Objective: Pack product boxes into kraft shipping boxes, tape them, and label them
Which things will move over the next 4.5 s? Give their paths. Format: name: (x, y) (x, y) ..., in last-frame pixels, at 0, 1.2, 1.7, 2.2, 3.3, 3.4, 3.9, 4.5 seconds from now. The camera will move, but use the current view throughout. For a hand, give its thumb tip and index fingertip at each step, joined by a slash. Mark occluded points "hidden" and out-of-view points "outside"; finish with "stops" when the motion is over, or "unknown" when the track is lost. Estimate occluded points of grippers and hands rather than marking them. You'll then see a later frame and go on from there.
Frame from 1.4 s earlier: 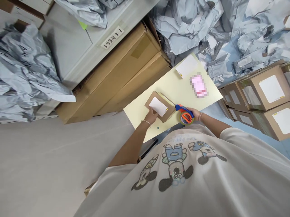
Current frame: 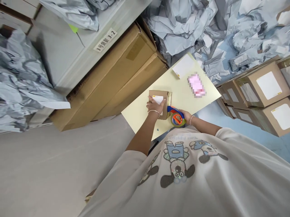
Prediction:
orange and blue tape dispenser: hidden (182, 118) (182, 117) (176, 125) (155, 62) (98, 43) (42, 38) (46, 39)
left hand: (164, 101)/(148, 97) (163, 115)/(153, 96) (167, 111)/(153, 96) (167, 116)/(157, 97) (169, 121)/(175, 118) (168, 124)/(172, 121) (166, 120)/(164, 116) (157, 106)/(158, 107)

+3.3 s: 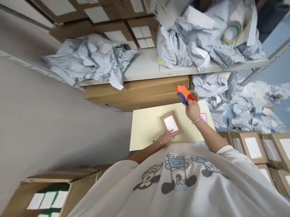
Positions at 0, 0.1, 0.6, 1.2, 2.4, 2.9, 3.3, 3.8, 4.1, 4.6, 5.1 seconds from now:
small kraft shipping box: (170, 124) (171, 125) (170, 124) (170, 124) (178, 124) (184, 118) (182, 120) (182, 119) (182, 120) (182, 120) (184, 122)
orange and blue tape dispenser: (186, 96) (168, 77) (143, 63) stops
left hand: (170, 139)/(175, 139) (167, 141)/(172, 140) (169, 136)/(168, 133) (167, 122)/(167, 123) unknown
right hand: (186, 105)/(186, 101) (172, 87)/(170, 82) (147, 64)/(145, 59) (201, 128)/(201, 123) (186, 122)/(182, 123) (191, 114)/(184, 119) (188, 117)/(187, 118) (195, 105)/(204, 102) (195, 105)/(200, 102) (198, 104)/(196, 106) (197, 104)/(196, 105)

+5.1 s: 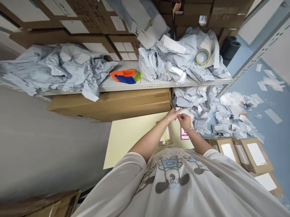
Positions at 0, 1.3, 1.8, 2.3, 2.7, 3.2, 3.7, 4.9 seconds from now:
white shipping label: (182, 113) (168, 112) (157, 112) (163, 117) (162, 121) (164, 125) (161, 124) (167, 131)
left hand: (180, 109)/(179, 111) (167, 110)/(161, 113) (156, 109)/(151, 112) (159, 113)/(159, 113) (161, 117)/(162, 115) (163, 125)/(166, 126) (157, 120)/(157, 124) (169, 131)/(168, 123)
right hand: (177, 116)/(177, 117) (178, 112)/(179, 113) (188, 110)/(187, 107) (171, 120)/(173, 121) (166, 121)/(168, 124) (162, 124)/(163, 126) unknown

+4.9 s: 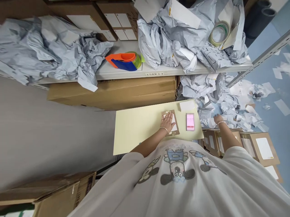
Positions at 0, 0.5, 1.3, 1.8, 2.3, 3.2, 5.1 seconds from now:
small kraft shipping box: (170, 122) (169, 123) (187, 135) (237, 156) (243, 146) hidden hidden
white shipping label: (172, 122) (169, 123) (188, 138) (241, 159) (246, 146) hidden hidden
left hand: (174, 122)/(173, 114) (169, 118)/(166, 120) (184, 135)/(187, 128) (222, 148)/(223, 148) (224, 146)/(225, 149) outside unknown

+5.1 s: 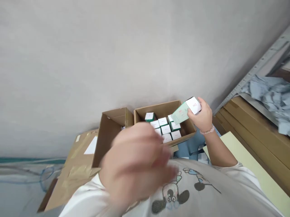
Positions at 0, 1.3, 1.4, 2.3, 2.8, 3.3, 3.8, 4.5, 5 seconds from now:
green and white product box: (186, 110) (275, 200) (274, 198) (263, 189) (267, 193) (267, 191) (265, 189) (261, 183) (262, 187)
pale green bottle: hidden hidden hidden hidden hidden hidden (268, 192) outside outside
left hand: (164, 143)/(163, 132) (273, 208)/(283, 203) (271, 205)/(278, 197) (262, 181)/(265, 178) (258, 180)/(263, 186) (262, 184)/(272, 188) (256, 194)/(269, 187) (261, 192)/(265, 179) (261, 195)/(266, 181)
right hand: (189, 109)/(197, 96) (289, 214)/(289, 209) outside/(288, 204) unknown

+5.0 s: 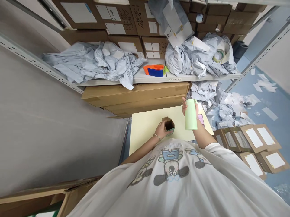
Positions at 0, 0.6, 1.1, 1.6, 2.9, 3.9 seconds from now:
green and white product box: (169, 127) (168, 126) (167, 126) (168, 126) (167, 126) (143, 121)
pale green bottle: (191, 115) (180, 112) (169, 116) hidden hidden hidden
left hand: (172, 131)/(167, 121) (171, 130)/(166, 120) (169, 130)/(165, 120) (170, 132)/(169, 122) (168, 131)/(166, 127) (144, 125)/(142, 120)
right hand: (194, 101)/(184, 99) (179, 102)/(182, 97) (172, 114)/(172, 110) (168, 131)/(164, 125) (170, 128)/(168, 128) (157, 78)/(157, 74)

